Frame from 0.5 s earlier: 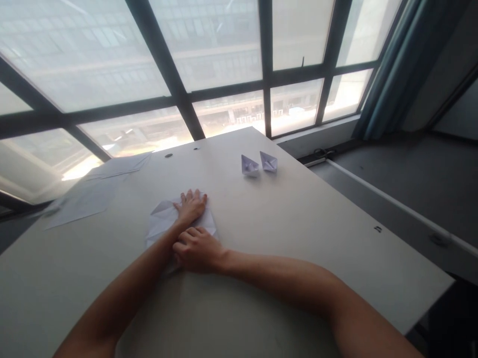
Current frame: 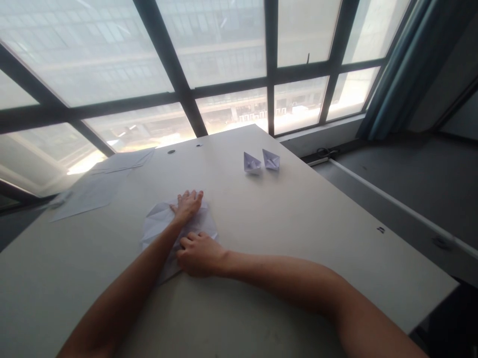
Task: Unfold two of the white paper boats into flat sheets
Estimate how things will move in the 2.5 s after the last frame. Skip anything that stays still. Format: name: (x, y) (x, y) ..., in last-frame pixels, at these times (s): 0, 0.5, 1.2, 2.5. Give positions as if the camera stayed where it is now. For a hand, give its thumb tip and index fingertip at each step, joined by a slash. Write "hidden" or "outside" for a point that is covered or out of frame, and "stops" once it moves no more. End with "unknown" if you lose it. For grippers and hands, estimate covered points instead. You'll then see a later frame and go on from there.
creased white paper sheet: (178, 231) (177, 235) (177, 230) (211, 219)
left hand: (202, 194)/(197, 192) (207, 197)/(200, 190) (204, 194)/(198, 188) (269, 219)/(275, 204)
right hand: (180, 260)/(183, 258) (170, 276)/(178, 270) (166, 279)/(177, 267) outside

